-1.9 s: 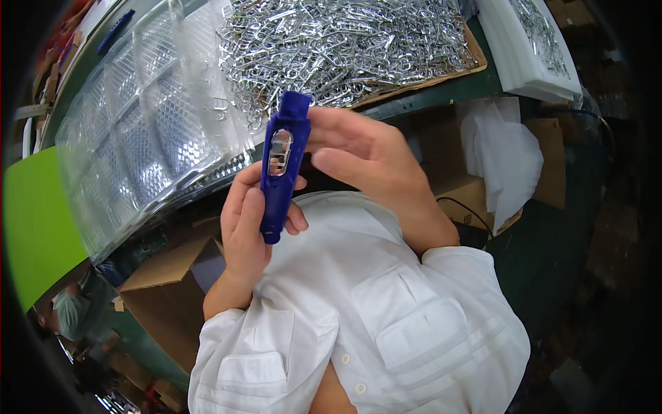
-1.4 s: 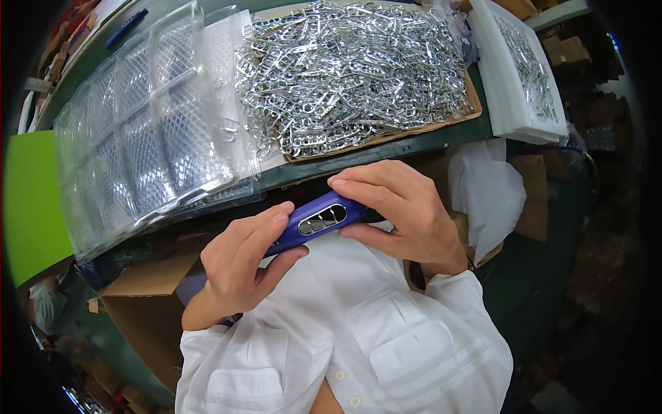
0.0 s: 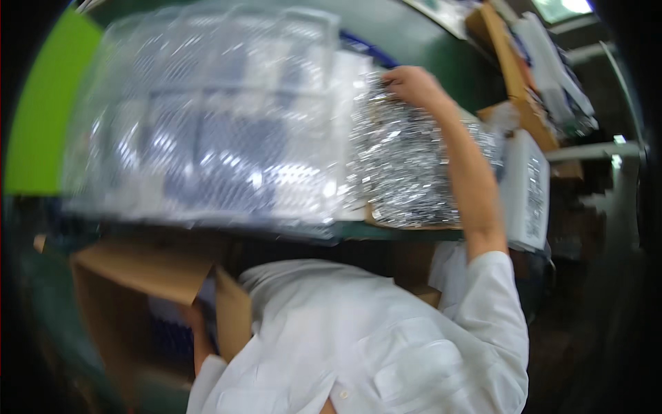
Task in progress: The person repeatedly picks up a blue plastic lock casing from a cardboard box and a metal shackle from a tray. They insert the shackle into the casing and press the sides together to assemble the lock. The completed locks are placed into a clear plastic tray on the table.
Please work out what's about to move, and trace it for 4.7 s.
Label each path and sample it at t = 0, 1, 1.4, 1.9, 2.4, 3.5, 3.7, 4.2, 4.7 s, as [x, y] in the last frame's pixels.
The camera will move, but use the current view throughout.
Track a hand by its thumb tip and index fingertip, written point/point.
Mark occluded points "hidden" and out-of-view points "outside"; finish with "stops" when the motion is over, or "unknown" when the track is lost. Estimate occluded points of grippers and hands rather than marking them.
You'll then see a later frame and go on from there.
blue plastic casing: hidden [217, 283] [177, 284] [170, 284] [121, 317] [401, 268] [396, 266] [398, 269] [383, 258]
silver metal shackle: hidden [473, 204] [447, 233] [415, 225] [416, 240] [404, 272] [398, 268] [395, 270] [384, 256]
left hand: [188, 295]/[182, 290] [223, 286]/[215, 285] [181, 286]/[175, 286] [176, 283]/[167, 279] [121, 329]/[121, 307] [377, 283]/[389, 261] [376, 278]/[386, 258] [388, 277]/[389, 268] [384, 262]/[384, 263]
right hand: [396, 88]/[389, 79] [458, 208]/[459, 197] [450, 233]/[438, 218] [417, 239]/[416, 220] [418, 240]/[419, 237] [418, 261]/[427, 261] [412, 257]/[421, 260] [408, 261]/[421, 241] [391, 254]/[401, 243]

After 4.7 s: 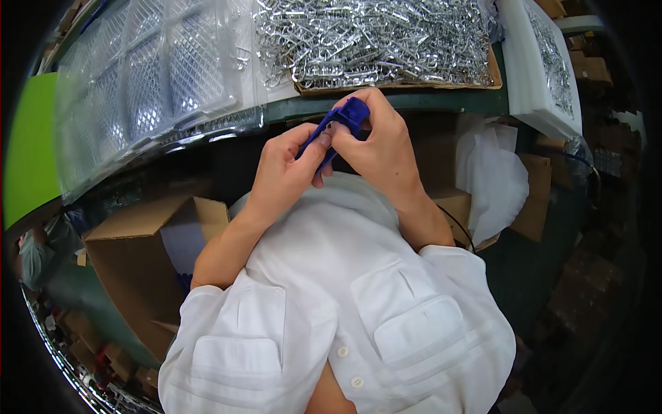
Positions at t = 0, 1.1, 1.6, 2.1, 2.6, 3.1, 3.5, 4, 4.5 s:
blue plastic casing: [329, 135] [293, 149] outside outside outside outside outside outside hidden
blue plastic casing: hidden hidden hidden hidden hidden [243, 252] [240, 243] [231, 247] [197, 234]
silver metal shackle: [328, 131] [313, 146] outside hidden hidden hidden hidden hidden hidden
silver metal shackle: hidden hidden hidden hidden hidden outside outside [414, 52] [407, 57]
left hand: [328, 139]/[338, 143] [281, 184]/[267, 126] [115, 278]/[105, 272] [179, 267]/[173, 265] [210, 241]/[204, 239] [199, 254]/[199, 254] [241, 243]/[236, 243] [233, 249]/[230, 253] [186, 237]/[185, 239]
right hand: [335, 126]/[347, 110] [346, 163]/[327, 113] outside outside outside outside outside [419, 49]/[419, 25] [414, 61]/[408, 48]

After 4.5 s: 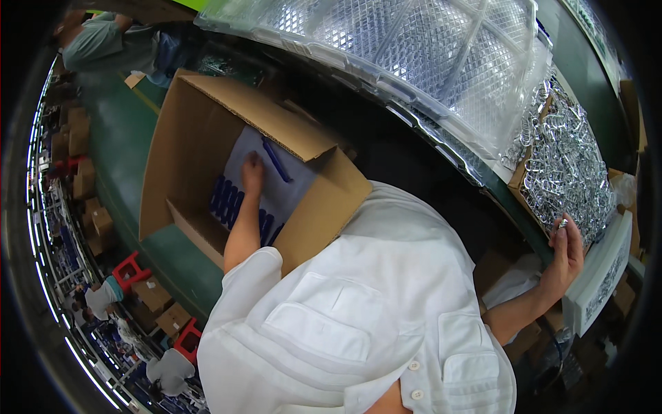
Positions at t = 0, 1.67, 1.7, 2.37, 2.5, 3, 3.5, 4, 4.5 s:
blue plastic casing: [276, 159] [491, 183] [497, 191] [500, 233] [498, 232] [492, 225] [483, 225] [463, 235] [465, 241]
silver metal shackle: [562, 224] [519, 200] [519, 206] [469, 217] [468, 218] [464, 213] [460, 217] [456, 221] [455, 239]
left hand: [265, 154]/[261, 153] [493, 215]/[505, 202] [501, 220]/[512, 210] [497, 253]/[513, 245] [495, 254]/[511, 247] [495, 248]/[506, 242] [502, 238]/[497, 246] [506, 243]/[498, 255] [481, 266]/[522, 231]
right hand: [563, 231]/[566, 219] [560, 263]/[570, 263] [561, 269]/[573, 271] [536, 255]/[545, 255] [534, 252]/[542, 253] [530, 241]/[546, 244] [513, 241]/[527, 228] [533, 252]/[532, 226] [514, 290]/[538, 260]

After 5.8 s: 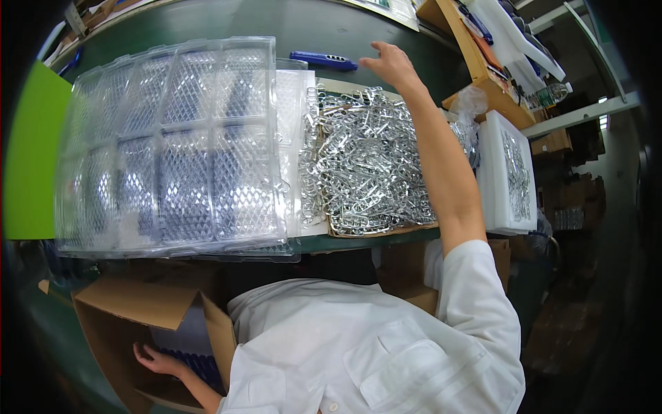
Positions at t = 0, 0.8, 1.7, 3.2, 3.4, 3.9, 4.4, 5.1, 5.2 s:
blue plastic casing: hidden hidden [181, 334] [313, 275] [328, 279] [323, 284] [323, 272] [319, 280] [319, 287]
silver metal shackle: hidden hidden hidden [354, 310] [347, 300] [327, 298] [325, 288] stops
left hand: [142, 348]/[134, 344] [183, 349]/[179, 351] [177, 338]/[177, 339] [304, 300]/[313, 282] [321, 299]/[330, 282] [317, 301]/[326, 283] [317, 292]/[325, 276] [311, 289]/[322, 274] [306, 290]/[321, 281]
right hand: [362, 59]/[371, 48] [352, 76]/[352, 72] [412, 174]/[406, 161] [362, 284]/[368, 280] [354, 278]/[360, 273] [340, 273]/[346, 272] [334, 270]/[335, 249] [332, 267]/[333, 252] [338, 273]/[332, 253]

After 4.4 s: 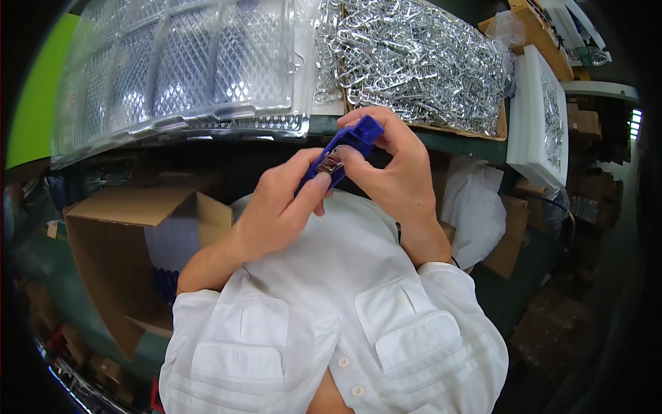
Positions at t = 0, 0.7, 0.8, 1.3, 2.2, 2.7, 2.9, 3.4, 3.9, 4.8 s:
blue plastic casing: [333, 160] [338, 167] [338, 172] [346, 167] [324, 152] outside outside outside stops
silver metal shackle: [331, 162] [334, 162] [335, 165] [341, 165] [331, 165] outside outside outside hidden hidden
silver metal shackle: hidden hidden hidden hidden hidden hidden hidden hidden outside [377, 113]
left hand: [322, 176]/[334, 160] [314, 170]/[331, 159] [308, 168]/[329, 169] [313, 198]/[319, 150] [302, 198]/[303, 153] [91, 262]/[84, 256] [129, 270]/[122, 269] [198, 268]/[192, 267] [194, 297]/[188, 295] [182, 229]/[171, 231]
right hand: [346, 152]/[349, 123] [343, 147]/[347, 129] [351, 151]/[345, 129] [375, 184]/[366, 144] [358, 186]/[351, 142] outside outside outside outside [393, 107]/[388, 91]

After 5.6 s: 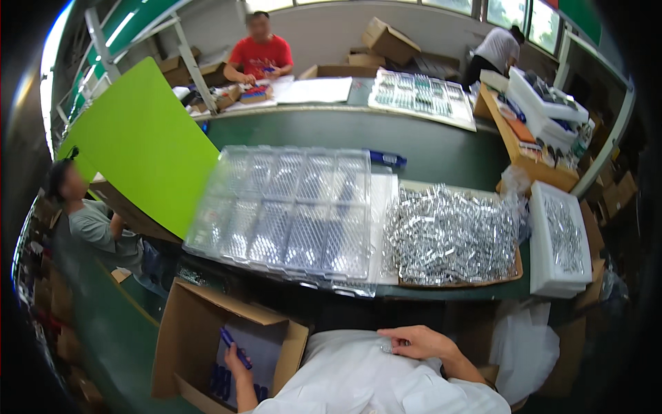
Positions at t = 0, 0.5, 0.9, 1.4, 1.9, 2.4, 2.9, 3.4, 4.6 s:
blue plastic casing: [236, 348] [273, 314] [367, 308] [409, 291] [413, 299] [416, 297] [410, 295] [410, 306] [425, 150]
silver metal shackle: [387, 348] [409, 332] [436, 319] [438, 266] [415, 296] [413, 298] [411, 301] [409, 304] [432, 149]
left hand: [232, 345]/[233, 347] [263, 315]/[278, 295] [360, 301]/[375, 301] [404, 304]/[412, 285] [405, 313]/[416, 298] [409, 307]/[414, 306] [409, 298]/[408, 309] [390, 320]/[398, 289] [193, 327]/[185, 319]
right hand: [392, 351]/[382, 341] [409, 332]/[405, 324] [441, 316]/[440, 310] [445, 273]/[450, 267] [426, 291]/[431, 288] [419, 293]/[425, 279] [416, 290]/[421, 281] [420, 322]/[424, 289] [435, 160]/[442, 150]

